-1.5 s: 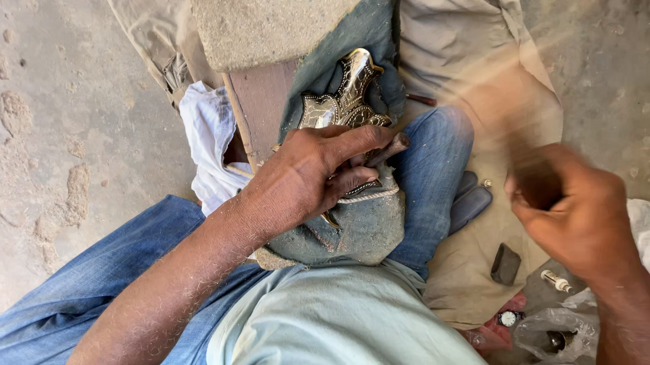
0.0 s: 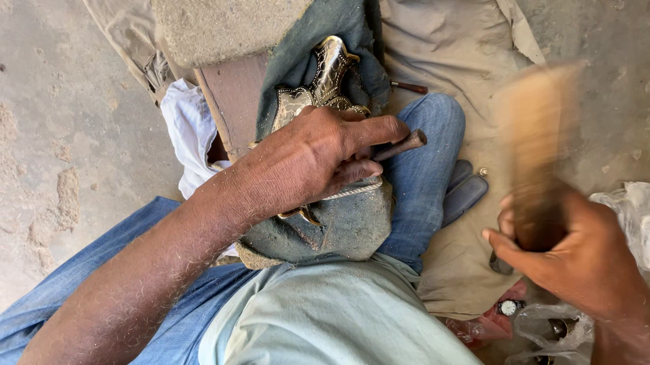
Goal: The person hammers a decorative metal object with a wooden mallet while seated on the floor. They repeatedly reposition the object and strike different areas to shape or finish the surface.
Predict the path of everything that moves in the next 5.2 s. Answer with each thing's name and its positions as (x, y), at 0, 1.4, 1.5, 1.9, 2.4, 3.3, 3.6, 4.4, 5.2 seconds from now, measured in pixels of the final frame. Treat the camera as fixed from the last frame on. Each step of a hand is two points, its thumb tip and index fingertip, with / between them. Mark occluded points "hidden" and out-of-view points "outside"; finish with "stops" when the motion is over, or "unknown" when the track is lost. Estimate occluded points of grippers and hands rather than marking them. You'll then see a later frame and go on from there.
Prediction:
wooden mallet stick: (535, 162) (548, 157) (497, 169) (488, 180) (516, 169) (491, 160) (581, 163) (479, 184) (476, 187)
metal chisel punch: (394, 149) (395, 151) (394, 154) (397, 150) (391, 151) (381, 150) (382, 153) (387, 158) (383, 162)
right hand: (485, 239)/(502, 210) (491, 228)/(503, 211) (488, 230)/(509, 211) (485, 237)/(504, 213) (501, 230)/(513, 208) (489, 225)/(511, 202) (498, 221)/(518, 200) (477, 240)/(499, 220) (468, 246)/(488, 226)

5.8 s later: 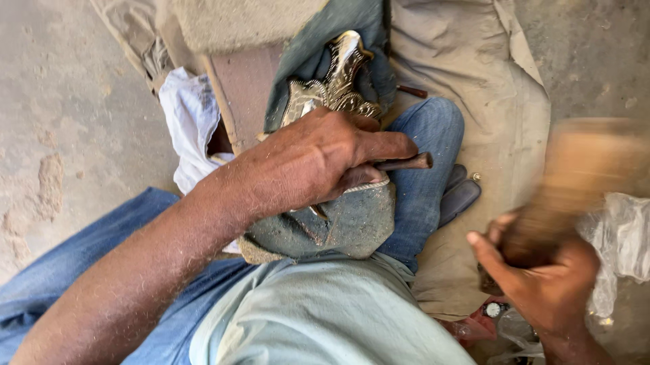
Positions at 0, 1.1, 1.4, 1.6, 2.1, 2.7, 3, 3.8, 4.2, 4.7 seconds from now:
wooden mallet stick: (564, 198) (492, 164) (462, 200) (466, 197) (504, 96) (384, 33) outside (525, 107) (521, 21) (483, 15)
metal chisel punch: (398, 163) (400, 156) (243, 69) (227, 102) (249, 93) (254, 94) (254, 94) (259, 123) (272, 124) (271, 136)
left hand: (392, 182)/(420, 151) (388, 176)/(425, 142) (267, 102)/(252, 76) (246, 127)/(233, 104) (259, 123)/(247, 90) (263, 132)/(252, 76) (263, 131)/(254, 74) (270, 154)/(259, 95) (281, 154)/(272, 104) (276, 166)/(273, 111)
right hand: (474, 239)/(493, 232) (483, 222)/(495, 203) (433, 216)/(444, 196) (439, 212)/(450, 192) (437, 151)/(446, 110) (450, 56)/(411, 2) (452, 71)/(416, 7) (474, 93)/outside (476, 169)/(499, 117) (479, 155)/(479, 50)

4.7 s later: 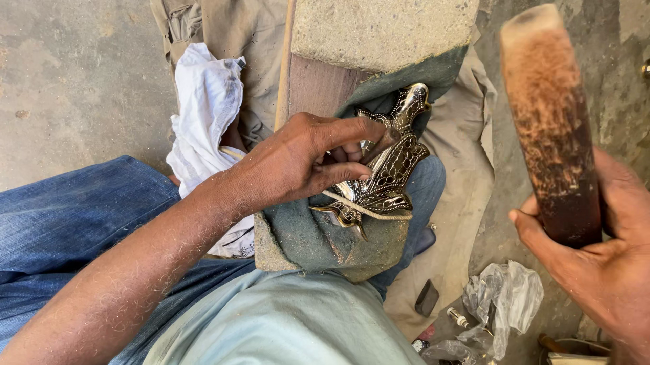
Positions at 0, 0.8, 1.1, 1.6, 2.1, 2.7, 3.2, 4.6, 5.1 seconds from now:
wooden mallet stick: (554, 132) (556, 124) (489, 171) (575, 118) (491, 172) (491, 172) (528, 130) (593, 177) (530, 116)
right hand: (516, 215)/(542, 151) (512, 214)/(527, 153) (506, 216)/(523, 155) (505, 207)/(526, 163) (508, 211)/(520, 173) (508, 214)/(524, 175) (512, 204)/(526, 180) (528, 177)/(570, 130) (516, 197)/(534, 175)

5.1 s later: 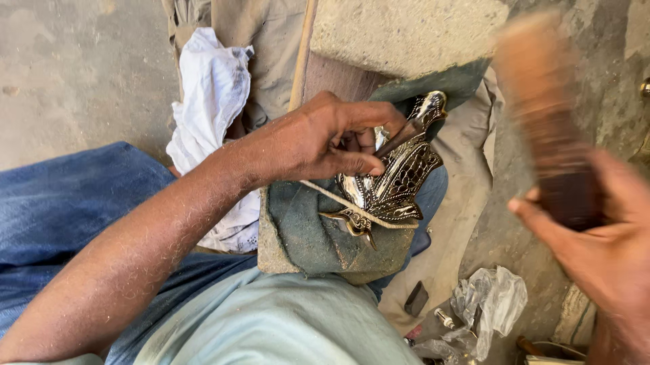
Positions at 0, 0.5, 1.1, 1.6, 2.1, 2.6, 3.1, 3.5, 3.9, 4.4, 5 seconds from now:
wooden mallet stick: (548, 127) (534, 131) (525, 261) (566, 221) (541, 173) (503, 170) (548, 170) (575, 187) (490, 187) (487, 185) (481, 193)
metal chisel punch: (395, 142) (391, 143) (431, 171) (449, 177) (448, 176) (442, 175) (443, 178) stops
left hand: (381, 169)/(409, 123) (380, 168)/(409, 128) (417, 202)/(433, 164) (430, 202)/(461, 161) (431, 199)/(462, 158) (418, 197)/(453, 160) (426, 199)/(453, 158) (420, 203)/(447, 169) (418, 198)/(449, 160) (425, 200)/(453, 165) (420, 204)/(443, 170)
right hand: (527, 207)/(547, 186) (522, 202)/(549, 163) (432, 248)/(462, 222) (510, 228)/(538, 214) (514, 225)/(531, 203) (510, 223)/(516, 194) (506, 228)/(522, 204) (520, 224)/(541, 198) (518, 230)/(522, 204) (519, 235)/(521, 208) (506, 232)/(511, 212)

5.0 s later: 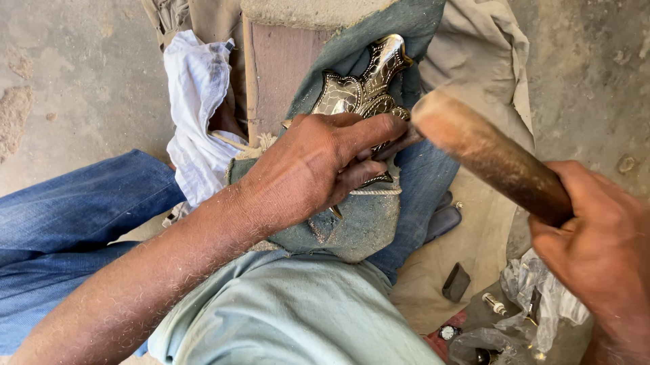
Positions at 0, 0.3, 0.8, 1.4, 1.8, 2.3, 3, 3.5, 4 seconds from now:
wooden mallet stick: (493, 157) (494, 152) (526, 157) (532, 156) (531, 146) (612, 116) (500, 168) (522, 177) (507, 189)
metal chisel punch: (396, 146) (396, 147) (392, 154) (390, 160) (367, 146) (374, 152) (374, 158) (376, 167) (377, 178)
left hand: (380, 175)/(397, 133) (381, 175)/(400, 132) (381, 173)/(409, 127) (374, 179)/(401, 139) (366, 170)/(367, 139) (367, 176)/(375, 137) (365, 178)/(379, 143) (362, 188)/(385, 150) (363, 195)/(392, 165)
right hand: (533, 200)/(535, 174) (542, 209)/(538, 177) (529, 210)/(551, 187) (532, 215)/(549, 189) (544, 203)/(564, 165) (562, 202)/(564, 165) (567, 216)/(558, 182) (543, 227)/(554, 199) (539, 223)/(553, 213)

